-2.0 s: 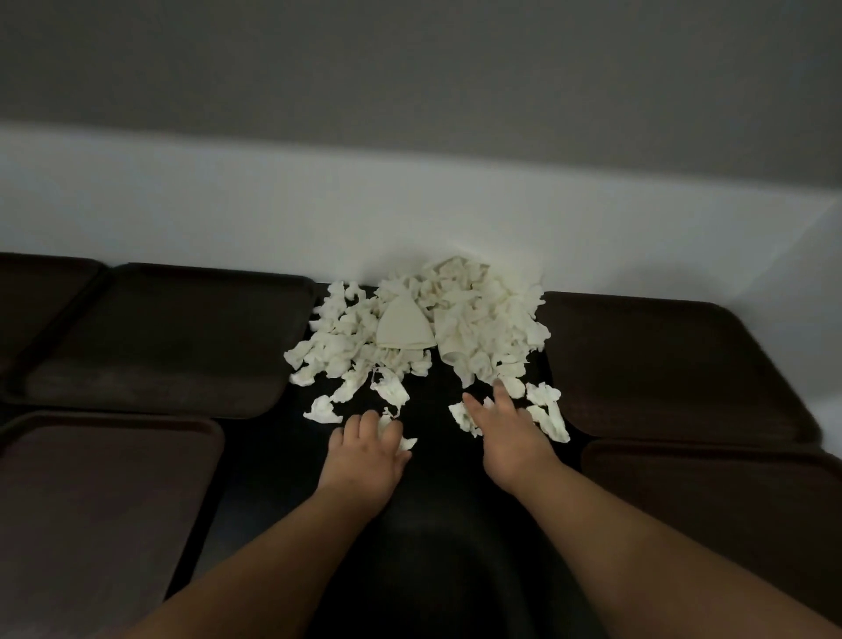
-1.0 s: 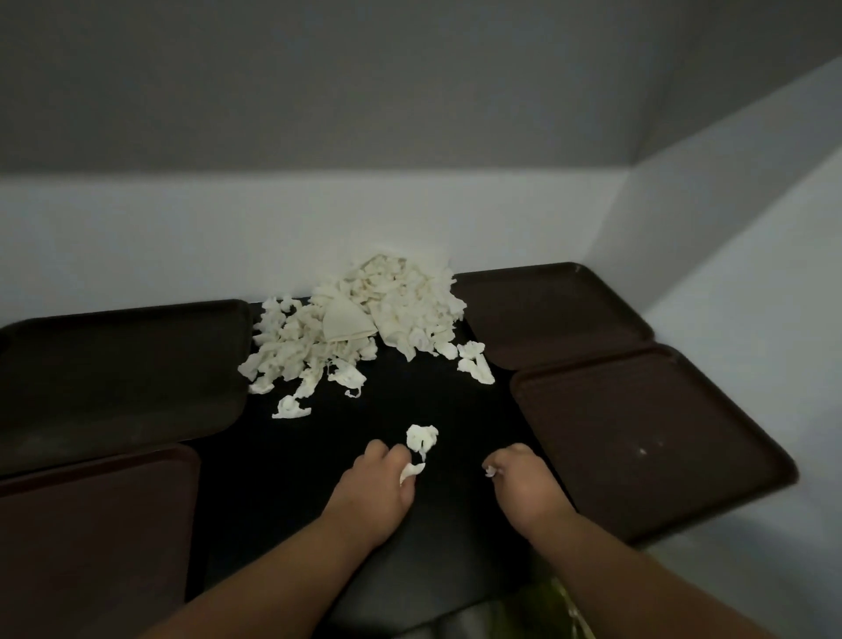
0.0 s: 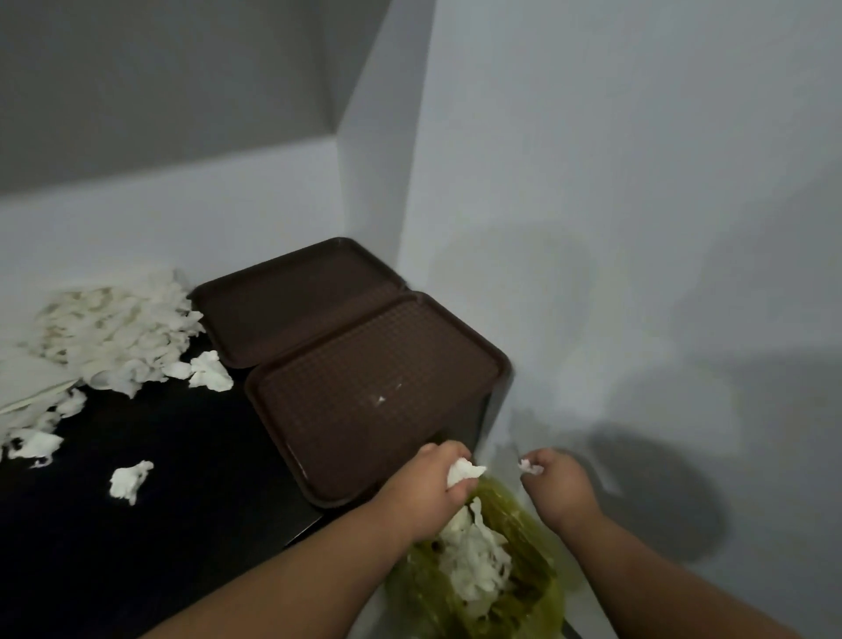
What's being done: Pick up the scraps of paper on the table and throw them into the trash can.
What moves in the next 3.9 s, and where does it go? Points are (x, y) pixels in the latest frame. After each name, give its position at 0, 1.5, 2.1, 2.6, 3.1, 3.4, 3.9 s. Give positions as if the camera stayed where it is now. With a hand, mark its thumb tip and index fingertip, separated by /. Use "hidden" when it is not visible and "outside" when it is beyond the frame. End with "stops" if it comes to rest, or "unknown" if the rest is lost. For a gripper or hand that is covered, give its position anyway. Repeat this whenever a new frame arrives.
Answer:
crumpled white paper wad: (129, 481) (129, 481) (129, 481) (116, 463) hidden hidden hidden
crumpled white paper scraps: (36, 445) (36, 445) (36, 445) (36, 445) (11, 461) (14, 466) (2, 451)
crumpled white paper scraps: (208, 372) (208, 372) (208, 372) (208, 372) (165, 378) (163, 407) (185, 413)
left hand: (475, 476)/(471, 451) (240, 456)/(247, 437) (19, 560)/outside (99, 473)/(107, 439) (28, 484)/(30, 465) (16, 489)/(24, 458) outside/(8, 449)
right hand: (528, 479)/(519, 470) (348, 422)/(343, 411) (109, 506)/(144, 431) (151, 415)/(173, 358) (124, 395)/(134, 380) (143, 405)/(130, 404) (171, 413)/(159, 407)

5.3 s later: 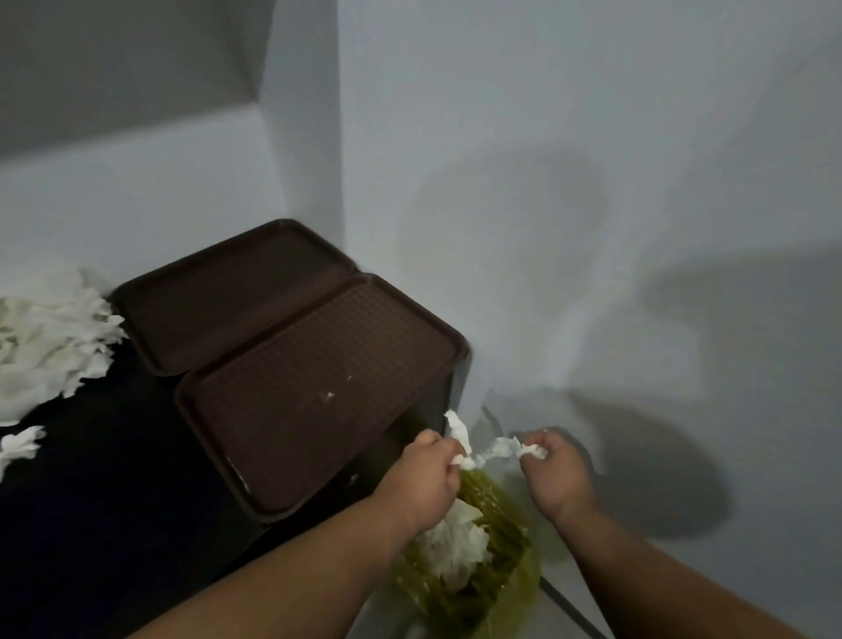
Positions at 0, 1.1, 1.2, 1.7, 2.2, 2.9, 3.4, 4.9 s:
crumpled white paper scraps: outside outside outside outside outside outside outside (89, 405)
crumpled white paper scraps: (18, 447) (18, 447) (18, 447) (18, 447) (18, 447) (26, 434) (71, 396) (285, 381)
left hand: (458, 462)/(466, 454) (447, 466)/(456, 460) (414, 446)/(422, 441) outside outside outside outside (71, 442)/(83, 415)
right hand: (528, 456)/(519, 444) (504, 464)/(498, 458) (470, 435)/(464, 432) (111, 422)/(106, 404) outside outside (42, 407)/(39, 383) (288, 412)/(276, 388)

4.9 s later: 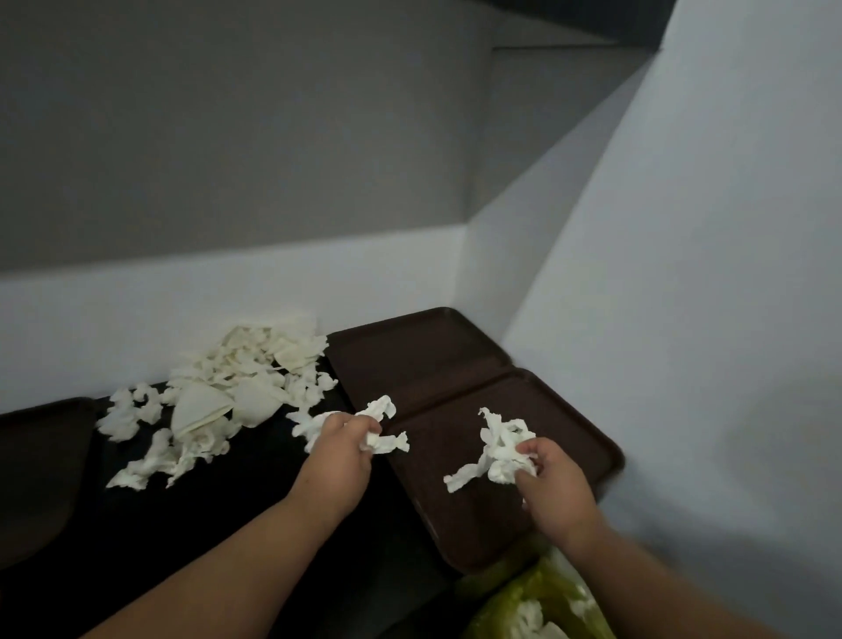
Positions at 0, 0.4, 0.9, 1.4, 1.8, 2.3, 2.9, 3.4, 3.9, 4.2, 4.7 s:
crumpled white paper scraps: (378, 427) (579, 463) (639, 576) (633, 575) hidden hidden hidden hidden hidden hidden hidden
crumpled white paper scraps: (500, 448) (673, 497) (676, 614) hidden hidden hidden hidden hidden hidden hidden hidden
crumpled white paper scraps: (192, 451) (192, 451) (192, 451) (192, 451) (192, 451) (192, 451) (192, 451) (192, 451) (192, 451) (218, 438) (202, 460)
crumpled white paper scraps: (309, 426) (309, 426) (309, 426) (309, 426) (309, 426) (309, 426) (309, 426) (309, 426) (321, 429) (307, 418) (320, 442)
left hand: (364, 452)/(383, 434) (560, 485)/(581, 469) (629, 584)/(640, 568) (641, 577)/(626, 545) (631, 570)/(609, 541) (625, 535)/(615, 518) (355, 481)/(353, 464) (182, 522)/(177, 497) (218, 472)/(197, 428) (229, 457)/(224, 434) (190, 493)/(213, 479)
right hand: (520, 476)/(514, 452) (711, 538)/(704, 514) outside/(705, 618) (685, 619)/(691, 608) (698, 629)/(700, 619) (669, 553)/(668, 546) (444, 471)/(444, 455) (316, 492)/(326, 441) (316, 447)/(296, 401) (315, 428)/(292, 418) (320, 458)/(295, 458)

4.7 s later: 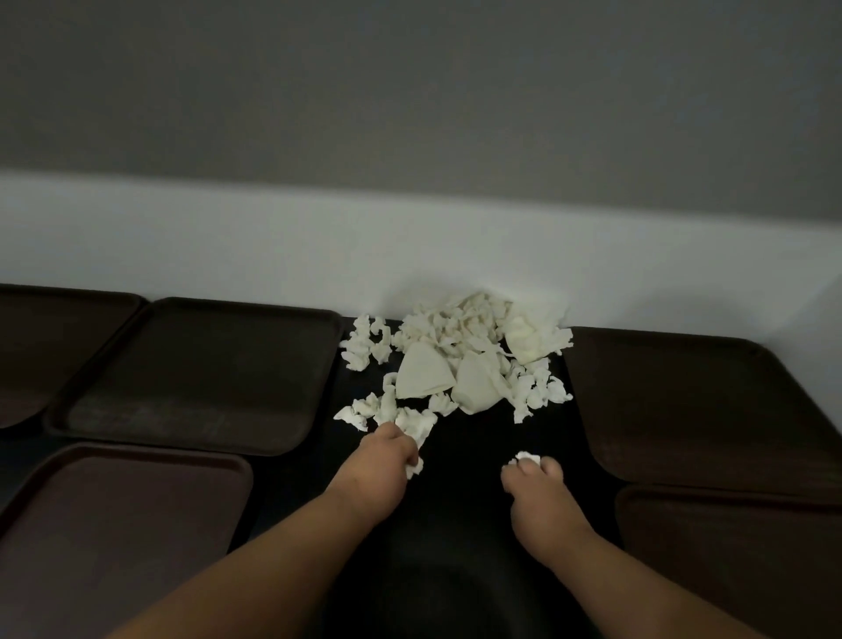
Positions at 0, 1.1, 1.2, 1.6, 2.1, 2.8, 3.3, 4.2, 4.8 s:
crumpled white paper scraps: (410, 430) outside outside outside outside hidden hidden hidden hidden
crumpled white paper scraps: (526, 460) outside outside outside hidden hidden hidden hidden hidden
crumpled white paper scraps: (360, 411) (360, 411) (360, 411) (360, 411) (360, 411) (360, 411) (360, 411) (360, 411) (393, 419)
left hand: (395, 466)/(417, 461) outside outside outside outside outside outside (438, 494)/(435, 432) (411, 442)/(418, 417)
right hand: (531, 497)/(501, 476) outside outside outside outside outside outside (512, 458)/(544, 414) (523, 406)/(508, 386)

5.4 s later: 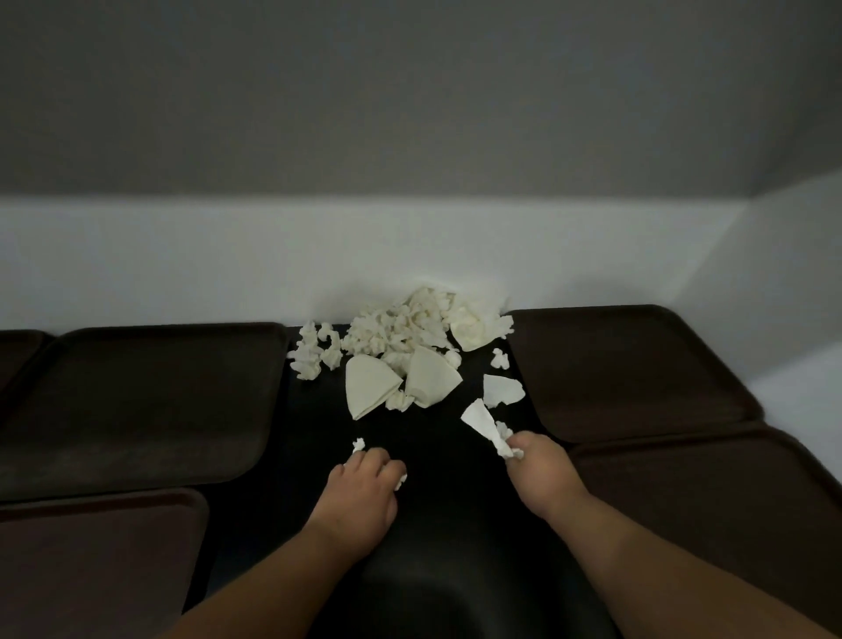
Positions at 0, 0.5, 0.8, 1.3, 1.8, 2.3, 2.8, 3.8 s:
crumpled white paper scraps: (391, 474) (524, 506) (712, 569) outside hidden hidden hidden hidden
crumpled white paper scraps: (489, 428) (618, 511) outside outside hidden hidden hidden hidden
left hand: (395, 493)/(405, 463) (518, 515)/(532, 489) (700, 574)/(719, 549) outside outside outside (714, 588)/(726, 601) (380, 444)/(344, 395)
right hand: (517, 458)/(507, 468) (654, 549)/(637, 541) outside outside outside outside (829, 624)/(826, 614) (431, 448)/(468, 393)

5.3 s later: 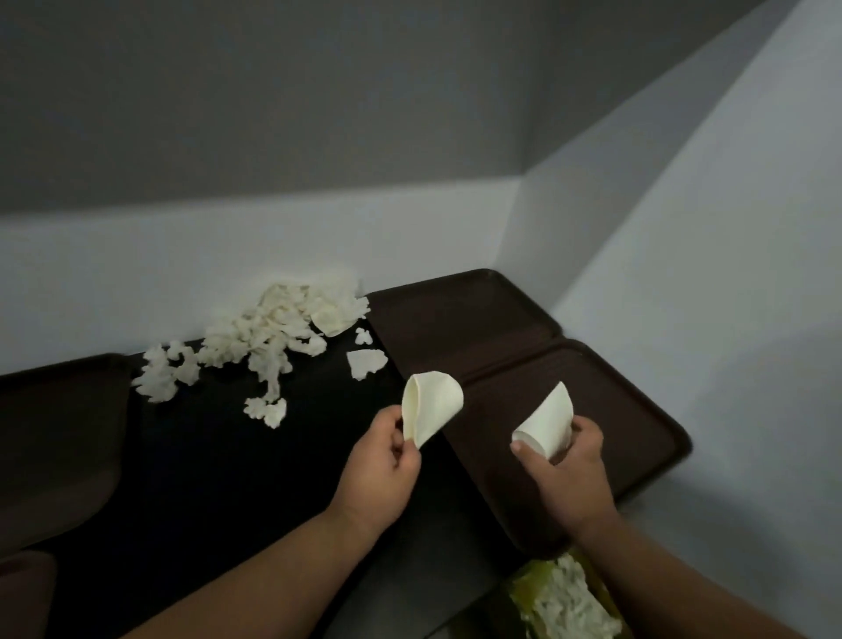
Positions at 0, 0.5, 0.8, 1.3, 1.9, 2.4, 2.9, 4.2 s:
flattened white paper cup: (430, 404) (644, 504) (616, 546) (582, 611) (582, 611) hidden hidden hidden
flattened white paper cup: (546, 423) (749, 549) (719, 562) outside outside hidden hidden hidden
flat white paper scrap: (366, 362) (366, 362) (366, 362) (366, 362) (366, 362) (366, 362) (366, 362) (355, 398)
left hand: (414, 441)/(416, 412) (674, 543)/(684, 522) (679, 576)/(667, 547) (650, 601)/(629, 588) (609, 514)/(616, 515) (333, 479)/(336, 467) (307, 458)/(259, 398) (273, 444)/(258, 410)
right hand: (519, 446)/(569, 414) (754, 568)/(809, 564) (753, 590)/(786, 568) outside (656, 502)/(663, 497) (457, 467)/(463, 438) (364, 428)/(380, 369) (354, 403)/(345, 395)

